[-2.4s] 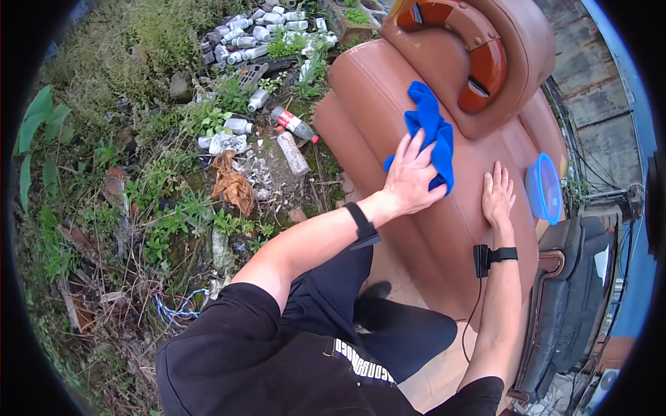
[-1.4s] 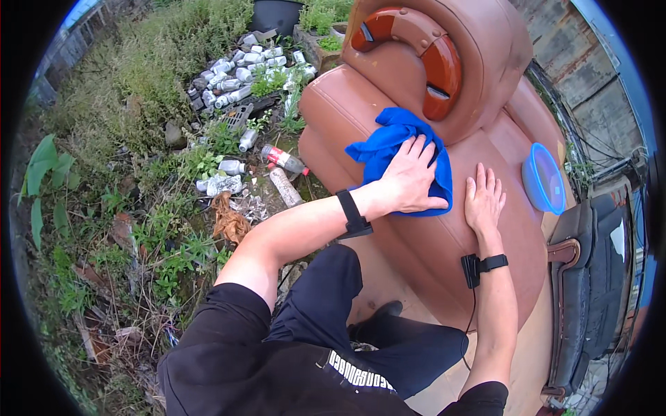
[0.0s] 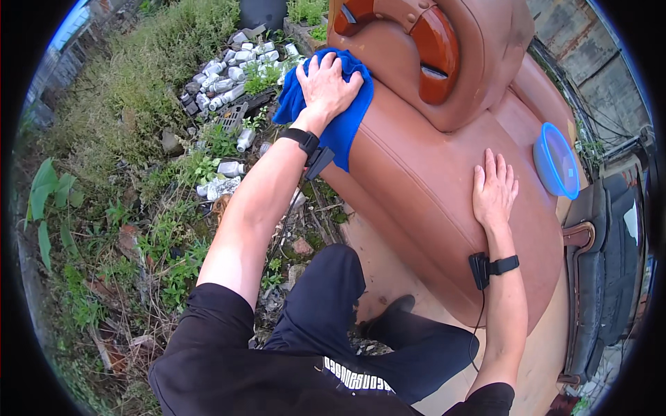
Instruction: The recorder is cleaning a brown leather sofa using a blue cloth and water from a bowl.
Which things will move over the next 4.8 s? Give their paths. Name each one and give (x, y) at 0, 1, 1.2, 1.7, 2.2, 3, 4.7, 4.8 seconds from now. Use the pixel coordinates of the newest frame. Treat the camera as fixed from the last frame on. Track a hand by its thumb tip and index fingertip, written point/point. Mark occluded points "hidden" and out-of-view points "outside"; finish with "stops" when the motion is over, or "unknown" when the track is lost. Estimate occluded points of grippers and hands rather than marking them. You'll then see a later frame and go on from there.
blue cloth: (328, 104) (335, 107) (375, 130) (343, 108) (385, 142) (366, 122) (325, 114) (323, 115)
left hand: (357, 75)/(337, 60) (362, 85)/(344, 68) (410, 154)/(401, 134) (364, 77)/(348, 70) (422, 172)/(416, 153) (399, 137)/(391, 111) (319, 77)/(279, 79) (315, 76)/(276, 81)

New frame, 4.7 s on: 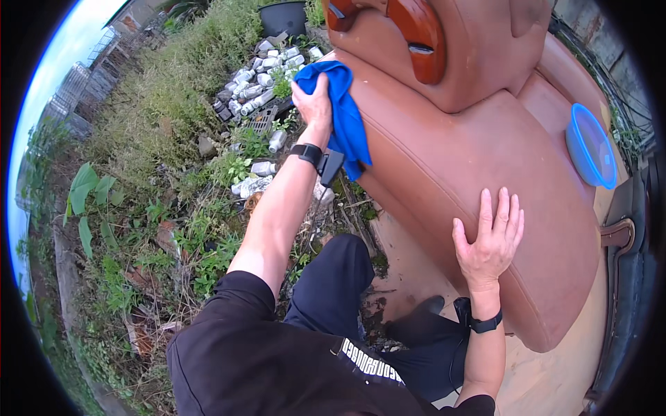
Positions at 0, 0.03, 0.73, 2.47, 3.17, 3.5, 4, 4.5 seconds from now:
blue cloth: (337, 109) (336, 110) (359, 135) (396, 197) (330, 93) (384, 131) (342, 103) (384, 125)
left hand: (324, 74)/(291, 81) (320, 73)/(289, 83) (356, 104)/(321, 103) (403, 183)/(409, 188) (349, 72)/(335, 72) (423, 160)/(421, 130) (338, 74)/(336, 67) (428, 151)/(435, 124)

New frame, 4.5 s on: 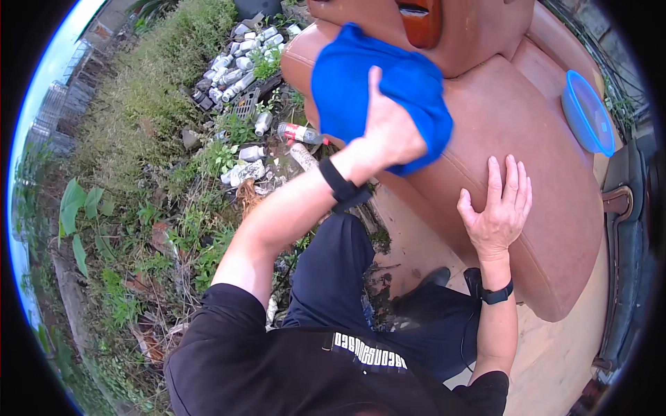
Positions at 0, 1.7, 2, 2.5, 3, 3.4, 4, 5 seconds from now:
blue cloth: (380, 96) (370, 107) (360, 121) (349, 178) (370, 203) (390, 199) (409, 210) (403, 219)
left hand: (429, 120)/(434, 92) (386, 92)/(369, 82) (362, 100)/(363, 100) (319, 164)/(352, 142) (364, 198)/(387, 176) (356, 188)/(378, 176) (378, 184)/(400, 182) (403, 208)/(414, 201)
right hand: (472, 191)/(494, 159) (479, 184)/(498, 158) (478, 186)/(499, 161) (418, 209)/(426, 191) (425, 203)/(395, 208) (465, 186)/(437, 171) (488, 182)/(422, 171) (467, 178)/(423, 185)

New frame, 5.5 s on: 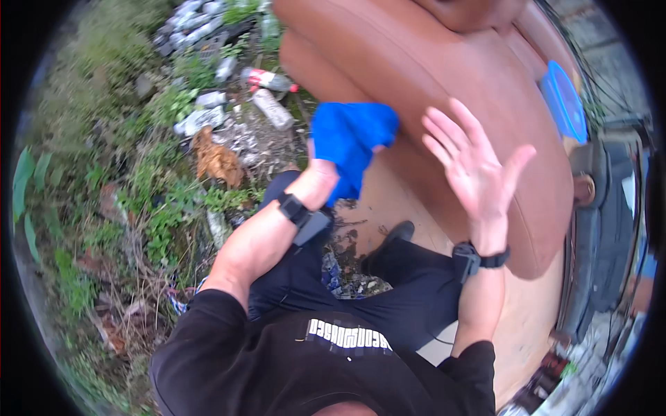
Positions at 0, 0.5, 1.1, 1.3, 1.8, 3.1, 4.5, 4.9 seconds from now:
blue cloth: (350, 140) (378, 190) (386, 182) (361, 149) (333, 105) (306, 55) (311, 75) (310, 78)
left hand: (360, 117)/(378, 118) (376, 145)/(402, 152) (377, 144)/(406, 153) (340, 121)/(375, 115) (309, 93)/(326, 72) (302, 48)/(287, 41) (300, 70)/(284, 72) (297, 74)/(286, 77)
right hand: (533, 149)/(449, 107) (501, 145)/(425, 104) (511, 152)/(452, 100) (509, 147)/(498, 102) (441, 96)/(469, 57) (427, 95)/(444, 36) unknown

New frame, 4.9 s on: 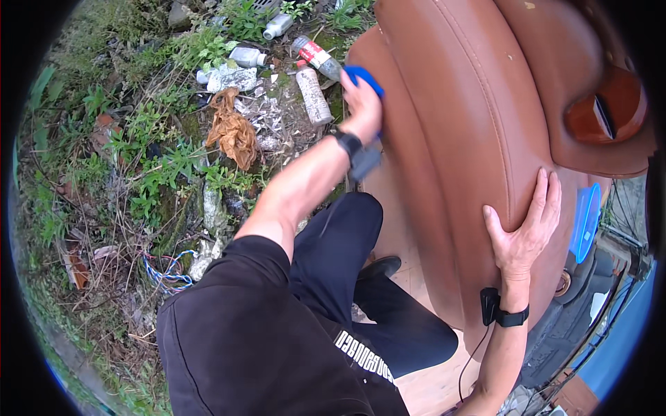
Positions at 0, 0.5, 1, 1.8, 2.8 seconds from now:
blue cloth: (365, 83) (355, 94) (389, 164) (392, 154) (421, 175)
left hand: (354, 74)/(338, 69) (344, 75)/(344, 77) (377, 135)/(375, 139) (378, 135)/(374, 136) (426, 171)/(407, 138)

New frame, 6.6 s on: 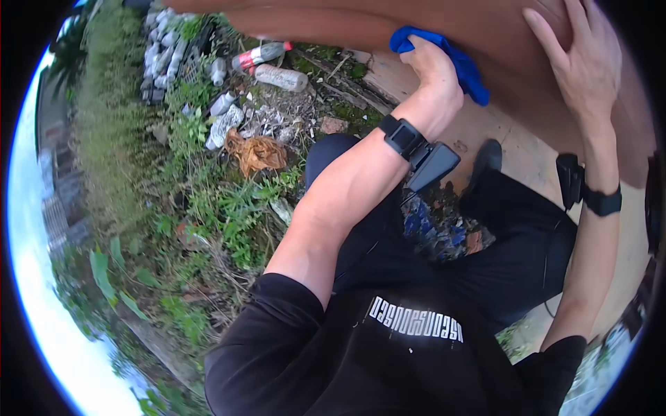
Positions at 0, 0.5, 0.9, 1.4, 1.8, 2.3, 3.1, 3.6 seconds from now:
blue cloth: (445, 58) (369, 50) (466, 82) (396, 42) (443, 72) (469, 78) (412, 43) (402, 10)
left hand: (407, 30)/(418, 39) (339, 41)/(354, 37) (403, 65)/(413, 58) (358, 52)/(368, 47) (407, 56)/(426, 56) (429, 65)/(446, 61) (376, 34)/(391, 26) (432, 14)/outside

